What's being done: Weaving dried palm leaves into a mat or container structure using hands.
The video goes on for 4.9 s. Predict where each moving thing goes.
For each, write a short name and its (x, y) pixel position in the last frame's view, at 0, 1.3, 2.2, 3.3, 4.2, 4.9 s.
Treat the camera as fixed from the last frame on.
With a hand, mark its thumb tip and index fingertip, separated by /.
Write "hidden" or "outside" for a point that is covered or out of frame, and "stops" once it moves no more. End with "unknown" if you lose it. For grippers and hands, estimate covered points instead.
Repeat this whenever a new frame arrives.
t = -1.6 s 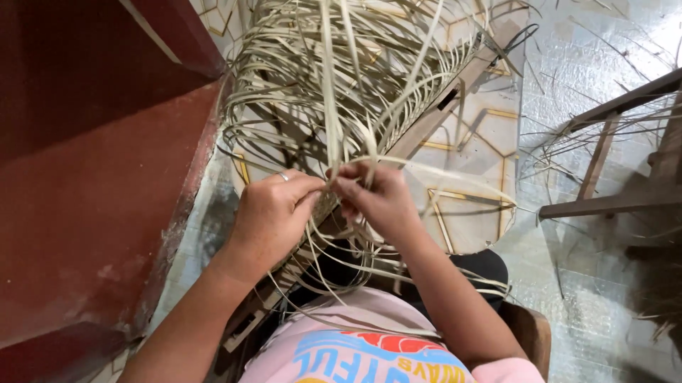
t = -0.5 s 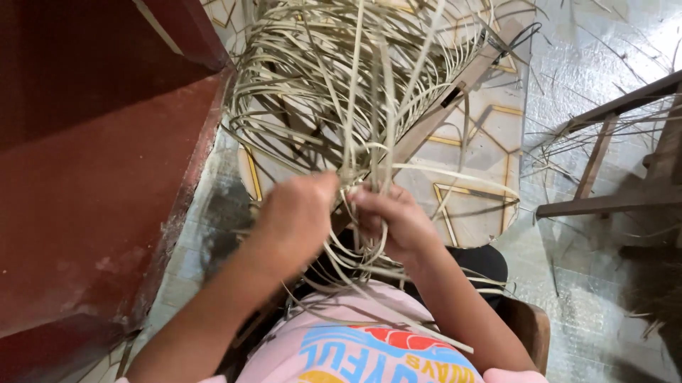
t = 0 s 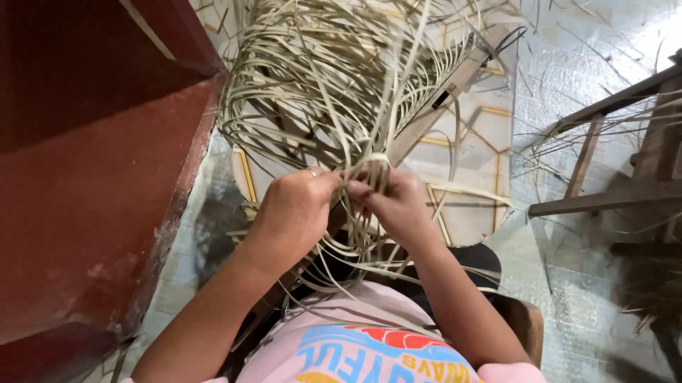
woven dried palm leaf mat with loose strips: (336, 147) (336, 145) (344, 139) (344, 137) (341, 133) (342, 139)
left hand: (325, 183)/(337, 192) (323, 185)/(332, 190) (333, 184)/(336, 191) (338, 178)/(343, 181) (337, 186)/(337, 189) (341, 189)/(346, 197)
right hand: (344, 187)/(347, 187) (391, 172)/(398, 154) (350, 202)/(362, 192) (372, 190)/(367, 181) (357, 230)/(364, 219) (357, 201)/(356, 213)

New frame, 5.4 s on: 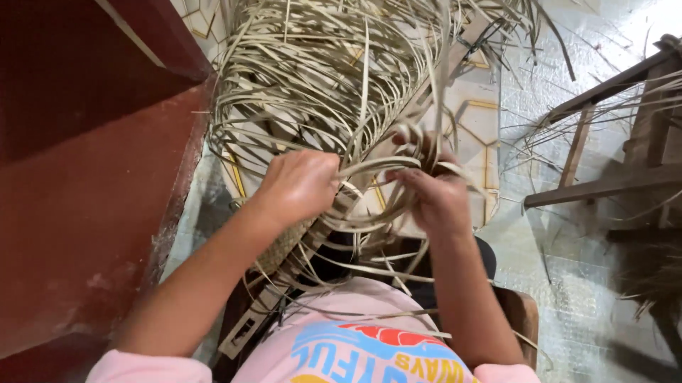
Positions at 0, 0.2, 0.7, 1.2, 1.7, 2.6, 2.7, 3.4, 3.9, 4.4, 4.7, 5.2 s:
woven dried palm leaf mat with loose strips: (328, 138) (328, 129) (328, 129) (333, 130) (335, 129) (339, 125) (342, 121) (342, 114) (348, 113) (348, 116) (345, 120) (335, 134)
slotted wooden clamp bar: (357, 181) (354, 183) (357, 178) (360, 181) (360, 180) (358, 175) (361, 173) (360, 168) (362, 167) (362, 167) (357, 174) (344, 190)
left hand: (326, 187)/(321, 188) (329, 181)/(320, 189) (325, 185)/(312, 191) (342, 185)/(329, 189) (337, 178)/(329, 188) (340, 176)/(335, 179) (337, 171)/(340, 174) (342, 169)/(335, 170) (343, 170)/(330, 177) (338, 165)/(332, 175) (321, 163)/(338, 177) (326, 177)/(322, 192)
right hand: (395, 177)/(406, 144) (359, 192)/(362, 181) (375, 146)/(372, 138) (378, 206)/(389, 193) (340, 214)/(352, 201) (387, 164)/(396, 150) (367, 159)/(374, 146) (351, 150)/(358, 141) (376, 148)/(389, 109) (382, 167)/(382, 144) (434, 247)/(453, 218) (392, 195)/(390, 194)

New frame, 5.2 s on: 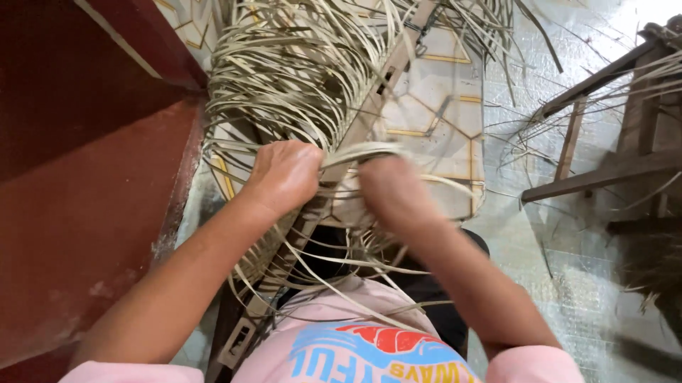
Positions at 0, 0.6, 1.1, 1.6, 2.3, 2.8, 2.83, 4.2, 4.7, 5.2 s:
woven dried palm leaf mat with loose strips: (314, 128) (307, 133) (298, 136) (297, 136) (295, 124) (287, 124) (287, 124) (274, 121) (275, 126) (274, 130)
left hand: (307, 170)/(304, 185) (334, 111)/(337, 115) (148, 13)/(128, 8) (373, 230)/(375, 176) (309, 185)/(263, 177) (260, 128)/(262, 132) (254, 120)/(258, 124) (209, 54)/(199, 65) (281, 173)/(256, 200) (251, 192)/(246, 197)
right hand: (373, 186)/(371, 185) (326, 207)/(364, 221) (507, 262)/(520, 244) (439, 210)/(458, 157) (366, 184)/(362, 160) (472, 139)/(472, 131) (449, 145)/(449, 136) (275, 180)/(275, 188) (281, 129)/(279, 138) (273, 173)/(269, 134)

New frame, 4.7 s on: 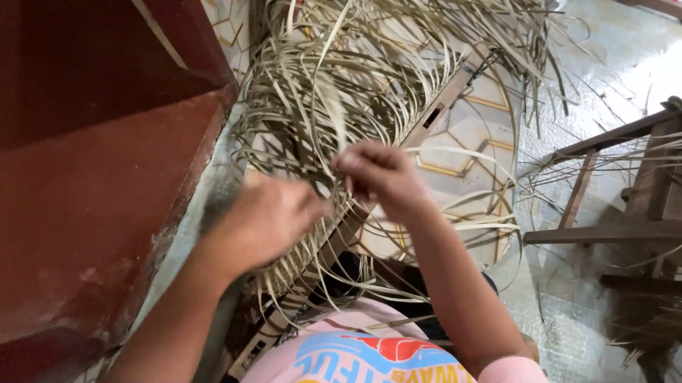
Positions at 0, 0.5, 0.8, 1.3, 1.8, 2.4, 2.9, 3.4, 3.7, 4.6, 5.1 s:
woven dried palm leaf mat with loose strips: (336, 160) (330, 162) (331, 162) (334, 160) (331, 161) (324, 170) (334, 173) (334, 180) (323, 180) (319, 179) (323, 173)
left hand: (333, 208)/(303, 230) (299, 222)/(292, 225) (311, 229)/(298, 226) (310, 194)/(313, 198) (307, 193)/(312, 191) (352, 248)/(373, 263) (367, 270)/(382, 252) (195, 200)/(166, 141) (342, 222)/(350, 224) (42, 84)/(54, 74) (326, 239)/(307, 214)
right hand: (342, 165)/(337, 172) (323, 205)/(321, 163) (375, 193)/(370, 181) (359, 204)/(347, 190) (350, 203)/(342, 191) (350, 207)/(353, 212) (663, 340)/(660, 332) (382, 218)/(375, 205) (348, 225)/(345, 213) (351, 220)/(347, 219) (336, 221)/(334, 214)

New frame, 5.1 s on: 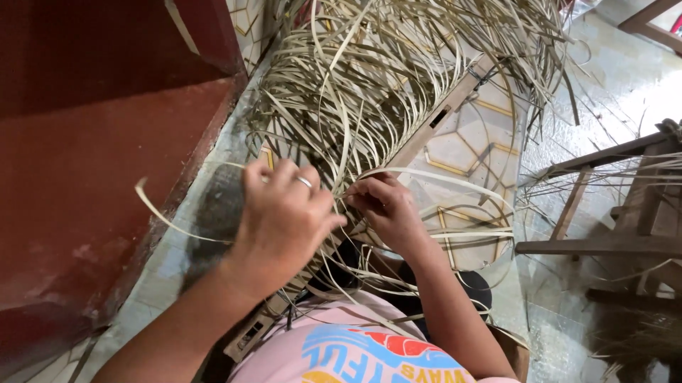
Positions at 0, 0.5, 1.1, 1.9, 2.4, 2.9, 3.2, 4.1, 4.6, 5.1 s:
left hand: (342, 217)/(326, 190) (230, 132)/(213, 131) (325, 190)/(315, 208) (327, 201)/(330, 212) (318, 190)/(332, 184) (341, 199)/(337, 200) (336, 193)/(337, 203) (338, 197)/(340, 204) (337, 217)/(329, 226) (325, 211)/(321, 209)
right hand: (350, 204)/(348, 197) (349, 201)/(344, 192) (380, 194)/(379, 188) (341, 230)/(350, 228) (335, 215)/(341, 217) (336, 224)/(340, 221) (366, 186)/(374, 207) (351, 244)/(360, 233) (337, 238)/(340, 240) (378, 212)/(383, 200)

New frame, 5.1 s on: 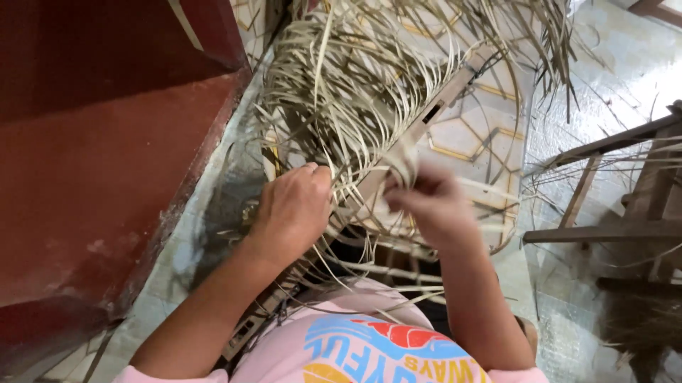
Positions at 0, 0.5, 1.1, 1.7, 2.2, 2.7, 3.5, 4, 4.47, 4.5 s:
woven dried palm leaf mat with loose strips: (343, 151) (341, 145) (343, 147) (342, 146) (341, 146) (345, 148) (347, 143) (352, 143) stops
left hand: (326, 196)/(322, 195) (327, 193)/(325, 197) (332, 185)/(327, 199) (328, 183)/(327, 190) (340, 187)/(333, 194) (335, 179)/(335, 194) (340, 181)/(349, 172) (345, 187)/(346, 192) (349, 180)/(346, 184) (353, 184)/(350, 187)
right hand: (378, 194)/(383, 182) (360, 177)/(363, 172) (343, 207)/(349, 227) (358, 197)/(365, 185) (355, 190)/(361, 185) (344, 208)/(349, 221) (357, 176)/(362, 177) (382, 207)/(386, 191) (360, 187)/(362, 196) (364, 185)/(367, 195)

